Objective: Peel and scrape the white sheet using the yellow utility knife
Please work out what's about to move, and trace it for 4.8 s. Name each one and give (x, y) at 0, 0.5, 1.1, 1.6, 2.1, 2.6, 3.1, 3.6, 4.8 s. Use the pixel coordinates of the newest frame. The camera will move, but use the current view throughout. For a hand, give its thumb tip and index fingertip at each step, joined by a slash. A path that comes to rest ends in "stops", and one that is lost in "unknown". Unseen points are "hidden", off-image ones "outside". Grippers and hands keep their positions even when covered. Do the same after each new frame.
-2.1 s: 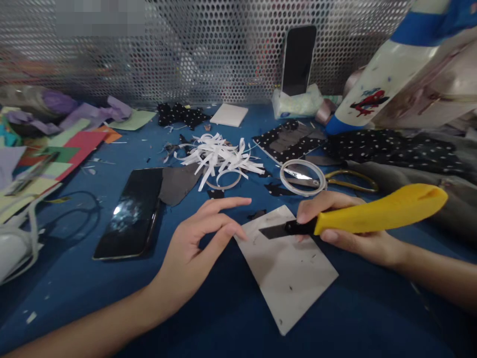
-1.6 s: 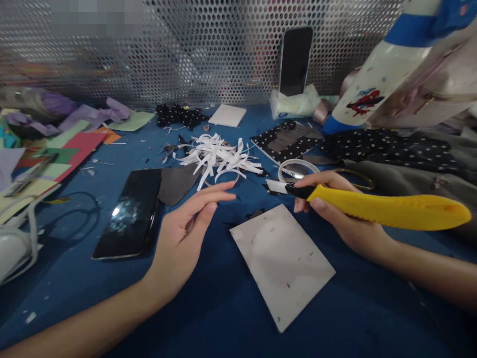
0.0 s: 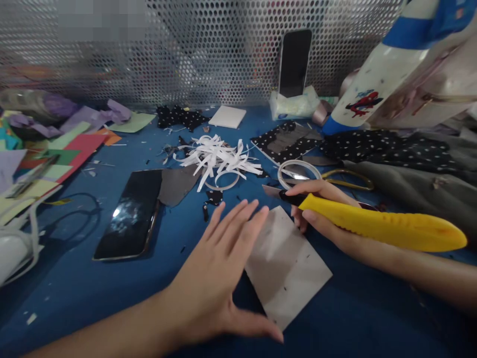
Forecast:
yellow utility knife: (361, 221) (362, 210) (375, 202) (360, 211) (361, 219) (352, 200) (349, 193) (348, 192) (359, 214)
white square sheet with dark specks: (281, 266) (271, 261) (272, 260) (271, 264) stops
left hand: (283, 344)/(267, 212) (280, 344)/(273, 226) (272, 334)/(273, 232) (259, 332)/(271, 238) (254, 335)/(271, 239) (245, 333)/(271, 240) (246, 330)/(272, 239) (242, 332)/(271, 239) (259, 333)/(273, 237)
right hand: (299, 208)/(289, 194) (308, 196)/(304, 179) (330, 204)/(322, 228) (317, 218)/(323, 239) (301, 245)/(314, 244) (300, 246)/(300, 207) (296, 237)/(309, 218) (297, 238)/(309, 219) (298, 237)/(315, 224)

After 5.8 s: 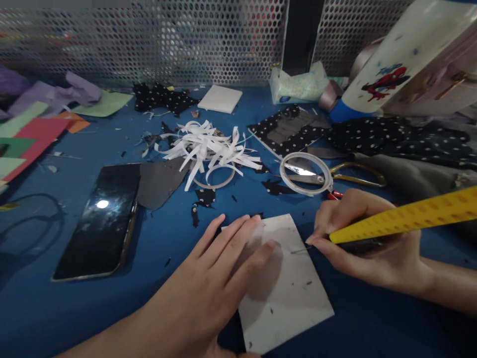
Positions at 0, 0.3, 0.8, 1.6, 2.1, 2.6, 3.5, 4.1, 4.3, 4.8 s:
yellow utility knife: (395, 221) (396, 221) (398, 220) (403, 217) (402, 212) (401, 210) (416, 184) (395, 165) (392, 190) (376, 194)
right hand: (311, 244)/(338, 238) (312, 242)/(338, 236) (313, 243)/(343, 234) (314, 244)/(352, 230) (314, 241)/(353, 227) (314, 238)/(353, 226) (333, 213)/(358, 210) (339, 187)/(342, 191) (321, 218)/(324, 209) (306, 231)/(313, 219)

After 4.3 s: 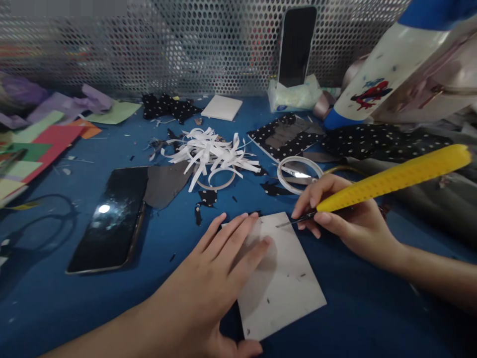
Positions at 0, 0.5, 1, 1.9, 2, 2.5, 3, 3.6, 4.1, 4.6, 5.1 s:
yellow utility knife: (370, 187) (358, 191) (364, 197) (365, 190) (365, 190) (368, 185) (369, 182) (371, 181) (372, 174) stops
left hand: (248, 343)/(272, 242) (250, 345)/(272, 243) (251, 346)/(272, 243) (255, 347)/(273, 245) (256, 349)/(274, 244) (254, 351)/(274, 244) (258, 348)/(274, 244) (256, 352)/(276, 244) unknown
right hand: (312, 213)/(315, 205) (300, 225)/(305, 215) (298, 224)/(307, 220) (297, 221)/(309, 216) (298, 220)/(310, 215) (304, 209)/(315, 210) (307, 204)/(320, 207) (308, 206)/(332, 197) (313, 202)/(334, 189) (313, 199)/(333, 187) (321, 196)/(339, 183)

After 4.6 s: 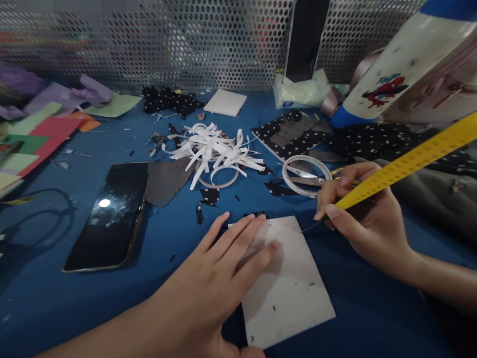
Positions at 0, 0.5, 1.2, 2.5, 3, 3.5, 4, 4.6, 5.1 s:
yellow utility knife: (391, 175) (393, 175) (372, 187) (383, 199) (384, 200) (384, 201) (383, 201) (387, 189) (393, 185)
right hand: (323, 202)/(345, 189) (331, 198)/(351, 185) (307, 225)/(318, 207) (311, 224)/(325, 213) (313, 224)/(331, 211) (315, 224)/(338, 210) (318, 223)/(347, 209) (320, 217)/(348, 201) (320, 217)/(355, 195)

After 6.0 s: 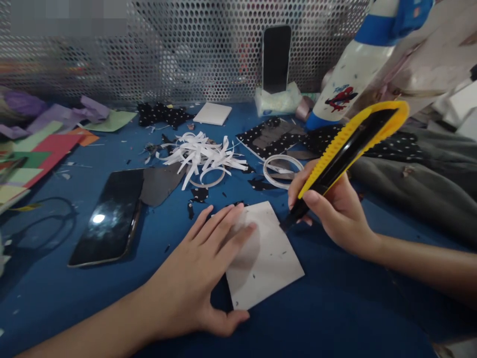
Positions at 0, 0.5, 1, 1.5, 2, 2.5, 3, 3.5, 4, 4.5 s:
yellow utility knife: (341, 155) (337, 180) (336, 186) (333, 183) (339, 182) (337, 178) (330, 173) (326, 170) (327, 169) (328, 167)
right hand: (302, 191)/(303, 180) (296, 232)/(287, 208) (286, 235)/(297, 224) (282, 229)/(294, 221) (285, 222)/(298, 216) (286, 216)/(299, 212) (284, 211)/(299, 208) (281, 207)/(297, 205) (283, 205)/(300, 204) (288, 200)/(304, 200)

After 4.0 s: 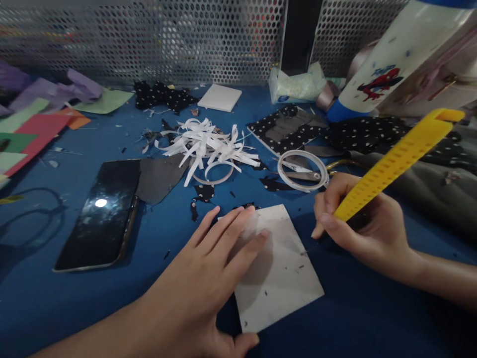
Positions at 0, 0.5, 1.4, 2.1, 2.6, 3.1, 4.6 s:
yellow utility knife: (379, 176) (380, 173) (376, 170) (363, 181) (362, 186) (359, 181) (373, 176)
white square sheet with dark specks: (268, 265) (268, 266) (260, 246) stops
left hand: (242, 325)/(270, 236) (242, 326)/(269, 235) (247, 298)/(260, 219) (250, 305)/(262, 220) (249, 300)/(261, 219) (245, 299)/(261, 218) (243, 296)/(261, 219)
right hand: (309, 216)/(333, 217) (315, 210)/(337, 211) (366, 187)/(339, 206) (325, 223)/(323, 219) (306, 234)/(325, 222) (303, 227)/(320, 215) (310, 216)/(328, 208)

